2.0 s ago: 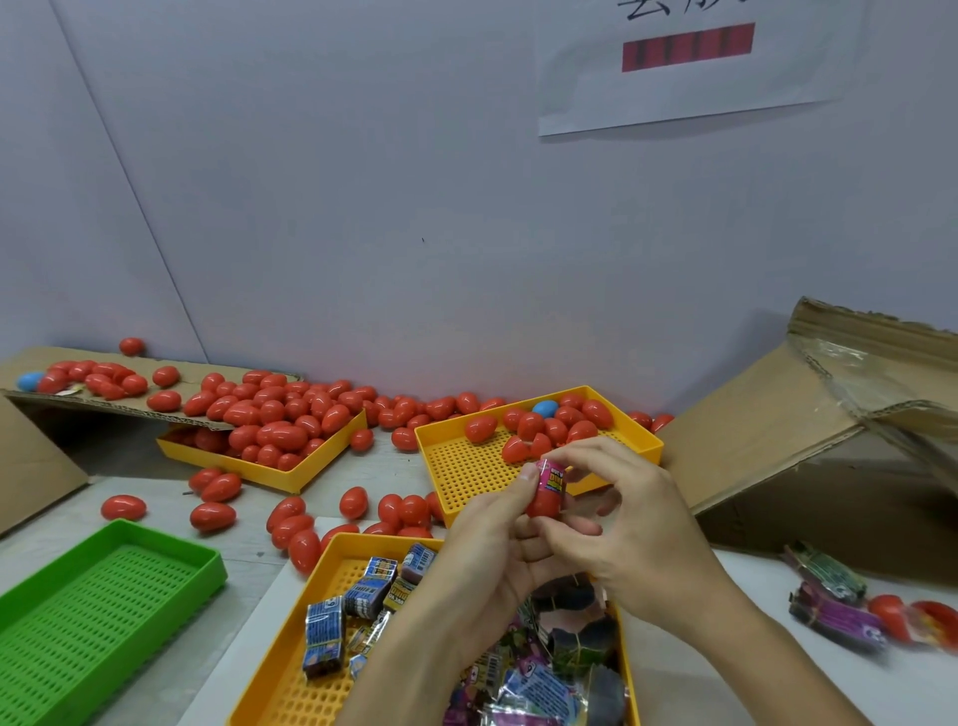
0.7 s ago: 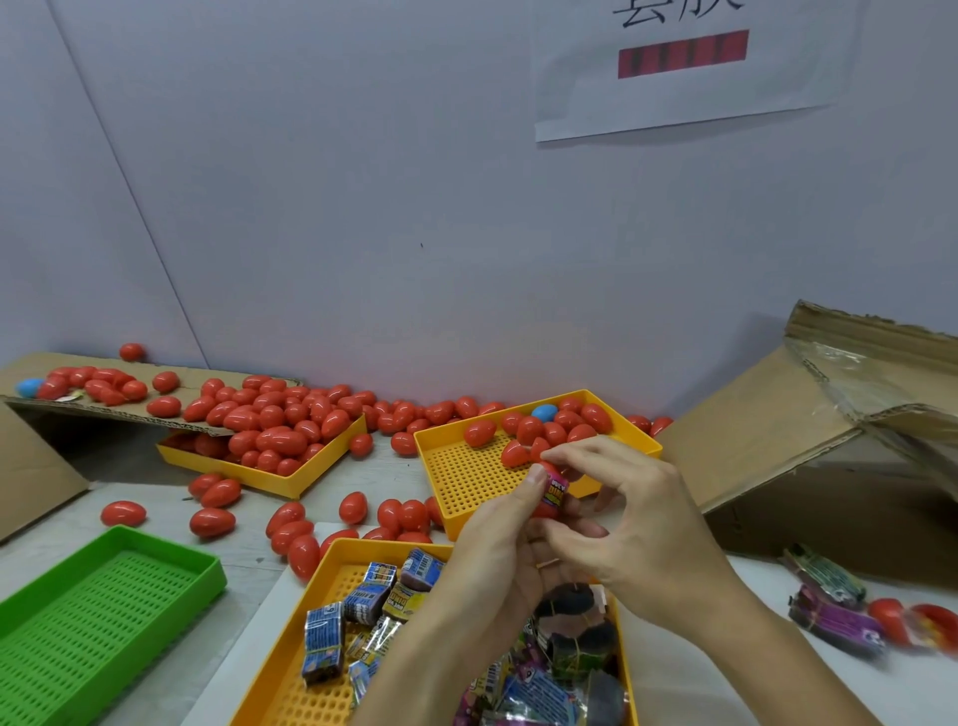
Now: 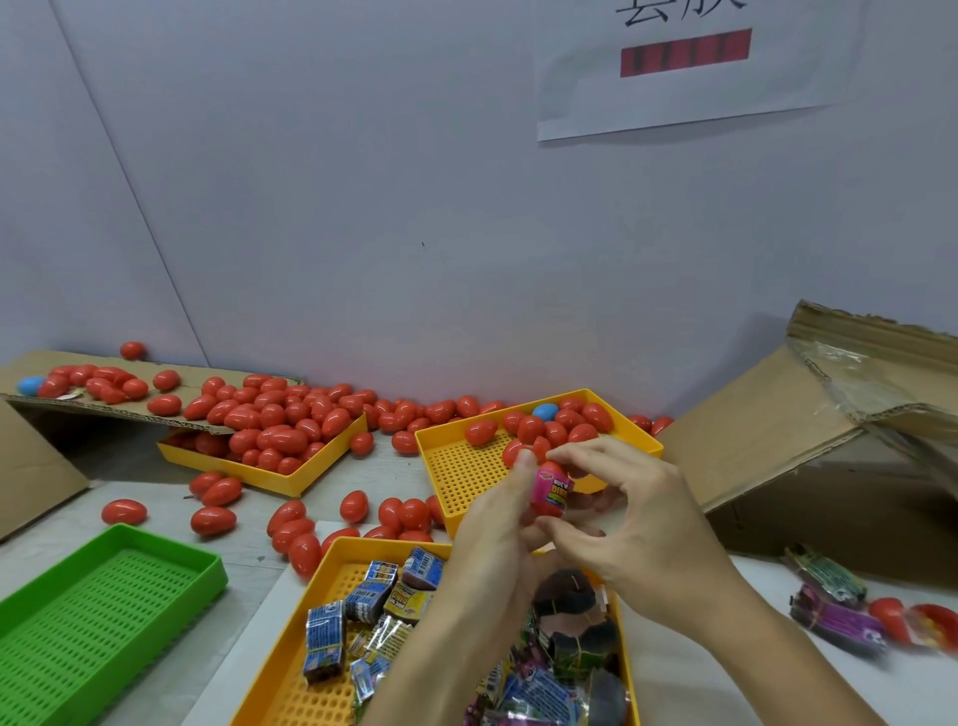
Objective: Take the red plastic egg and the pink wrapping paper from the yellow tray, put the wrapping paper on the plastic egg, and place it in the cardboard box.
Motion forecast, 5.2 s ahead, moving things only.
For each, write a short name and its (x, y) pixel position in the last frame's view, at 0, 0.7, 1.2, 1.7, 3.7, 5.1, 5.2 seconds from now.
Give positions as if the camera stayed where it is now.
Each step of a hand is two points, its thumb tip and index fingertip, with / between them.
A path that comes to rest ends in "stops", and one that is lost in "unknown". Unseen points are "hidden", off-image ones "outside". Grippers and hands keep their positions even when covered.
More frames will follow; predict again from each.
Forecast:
red plastic egg in pink wrapper: (551, 488) (552, 485) (556, 490) (556, 498) outside hidden hidden
left hand: (538, 456)/(581, 476) (526, 468)/(578, 489) (540, 480)/(578, 491) (537, 469)/(586, 482) (788, 355)/(795, 369) (550, 463)/(579, 457) (540, 461)/(571, 458)
right hand: (535, 515)/(535, 448) (540, 515)/(534, 455) (549, 518)/(537, 457) (542, 522)/(528, 460) (636, 496)/(630, 506) (634, 504)/(612, 495) (633, 503)/(611, 496)

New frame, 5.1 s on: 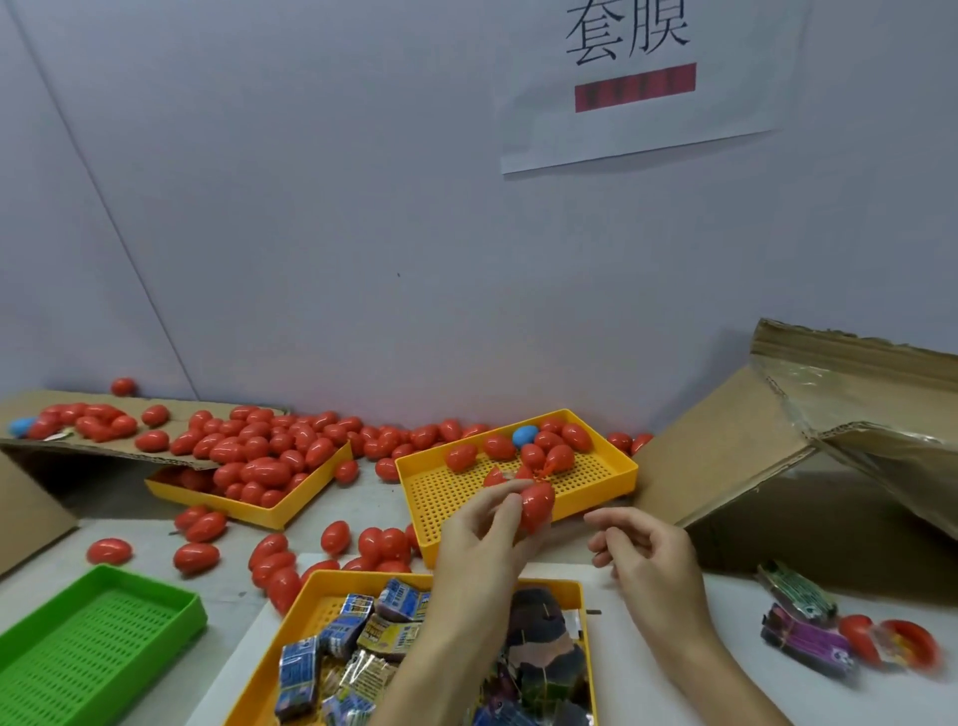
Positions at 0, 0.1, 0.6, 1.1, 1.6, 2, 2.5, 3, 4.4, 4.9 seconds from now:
red plastic egg: (536, 506) (529, 500) (514, 513) (515, 515) (507, 531) (493, 529) (499, 546) (546, 537) (568, 529) (568, 530)
pink wrapper sleeve: hidden hidden hidden hidden hidden hidden hidden hidden (455, 596) (449, 556)
left hand: (519, 490)/(545, 483) (508, 488)/(537, 485) (531, 519)/(520, 493) (521, 514)/(516, 488) (511, 520)/(511, 494) (481, 519)/(526, 517) (526, 557)/(506, 528) (518, 547)/(509, 530) (439, 560)/(459, 560) (429, 529)/(448, 550)
right hand: (608, 526)/(585, 519) (607, 525)/(584, 519) (606, 527)/(583, 521) (596, 532)/(572, 526) (595, 538)/(572, 531) (599, 540)/(575, 534) (538, 570)/(529, 517) (530, 572)/(544, 498) (553, 547)/(568, 494) (551, 547)/(567, 499)

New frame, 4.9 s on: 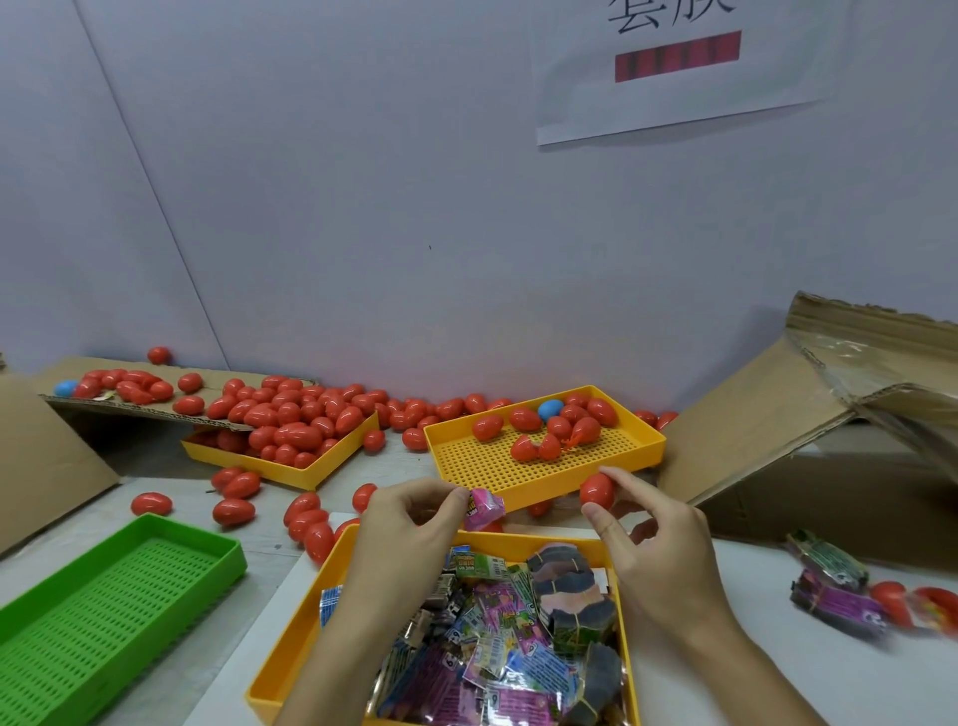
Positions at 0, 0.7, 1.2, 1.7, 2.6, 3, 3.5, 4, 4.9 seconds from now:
red plastic egg: (597, 493) (596, 494) (564, 529) (553, 548) (582, 548) (590, 551) (592, 549) (580, 538) (524, 505)
pink wrapper sleeve: (484, 509) (493, 514) (489, 526) (520, 503) (554, 524) (552, 522) (563, 518) (568, 517) (611, 487)
left hand: (464, 483)/(482, 504) (464, 503)/(478, 497) (489, 516)/(490, 498) (510, 502)/(518, 496) (546, 519)/(547, 534) (554, 520)/(551, 532) (609, 564)/(563, 523) (599, 546)/(566, 522) (543, 514)/(521, 490)
right hand: (582, 508)/(597, 464) (584, 509)/(593, 466) (562, 540)/(549, 510) (557, 538)/(529, 517) (574, 523)/(556, 526) (571, 520)/(550, 521) (577, 515)/(554, 518) (580, 513)/(555, 514) (617, 488)/(609, 486)

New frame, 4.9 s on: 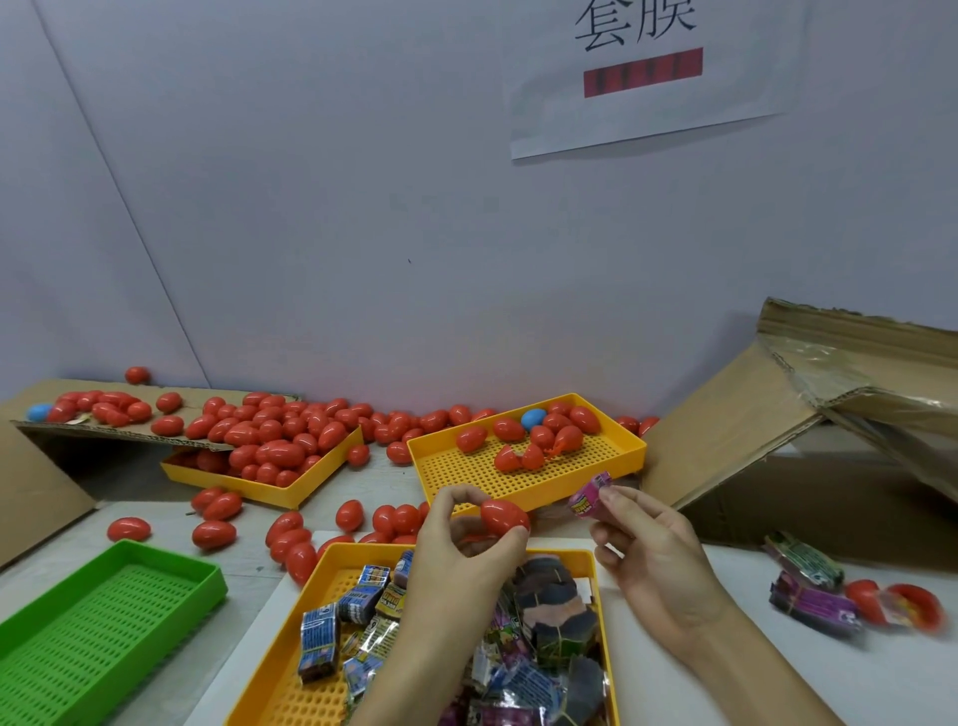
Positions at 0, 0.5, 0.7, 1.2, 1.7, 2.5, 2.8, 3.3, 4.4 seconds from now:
red plastic egg: (504, 518) (504, 522) (512, 531) (498, 523) (524, 532) (525, 531) (533, 534) stops
pink wrapper sleeve: (591, 497) (578, 505) (579, 502) (581, 499) (563, 513) (562, 519) (562, 519) (555, 527) (558, 515)
left hand: (524, 526)/(502, 503) (521, 521)/(516, 499) (507, 522)/(534, 505) (514, 522)/(522, 508) (535, 514)/(535, 519) (544, 522)/(546, 507) (553, 535)/(542, 516) (537, 514)/(539, 523) (563, 536)/(540, 527)
right hand: (597, 497)/(588, 496) (587, 502)/(572, 493) (588, 497)/(576, 489) (587, 509)/(574, 490) (574, 508)/(564, 491) (578, 512)/(559, 504) (577, 512)/(558, 505) (568, 512)/(549, 506) (569, 532)/(560, 488)

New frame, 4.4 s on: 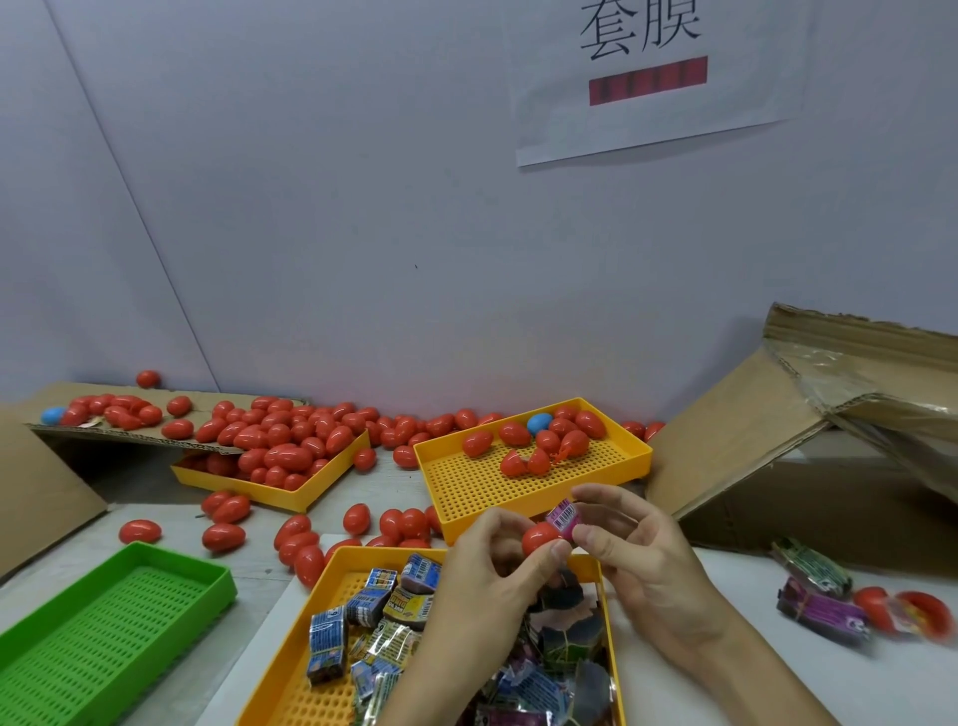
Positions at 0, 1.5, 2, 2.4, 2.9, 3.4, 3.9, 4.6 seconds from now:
red plastic egg: (542, 540) (545, 543) (547, 545) (544, 545) (523, 520) (541, 496) stops
pink wrapper sleeve: (564, 519) (570, 534) (565, 537) (554, 525) (540, 510) (552, 488) stops
left hand: (569, 541)/(546, 531) (574, 554)/(557, 527) (576, 558)/(560, 529) (573, 555)/(558, 529) (538, 513)/(531, 512) (552, 481)/(545, 497) (550, 484)/(563, 517) (558, 489)/(572, 526)
right hand: (576, 537)/(566, 493) (576, 526)/(558, 510) (565, 532)/(550, 517) (560, 532)/(543, 518) (528, 551)/(538, 496) (527, 522)/(542, 476) (529, 536)/(537, 484) (534, 526)/(540, 477)

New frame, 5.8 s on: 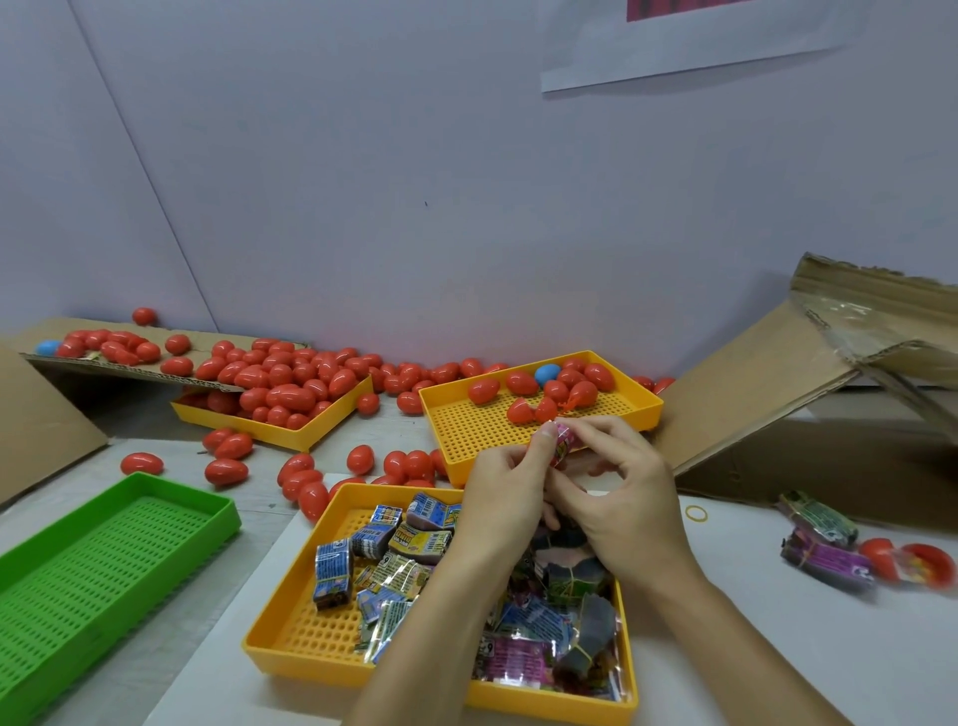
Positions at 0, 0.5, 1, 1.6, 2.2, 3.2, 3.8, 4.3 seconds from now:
left hand: (553, 418)/(565, 487) (558, 419)/(591, 460) (556, 416)/(580, 455) (581, 444)/(570, 432) (583, 446)/(564, 420) (554, 423)/(574, 446) (552, 439)/(577, 449) (553, 433)/(590, 451)

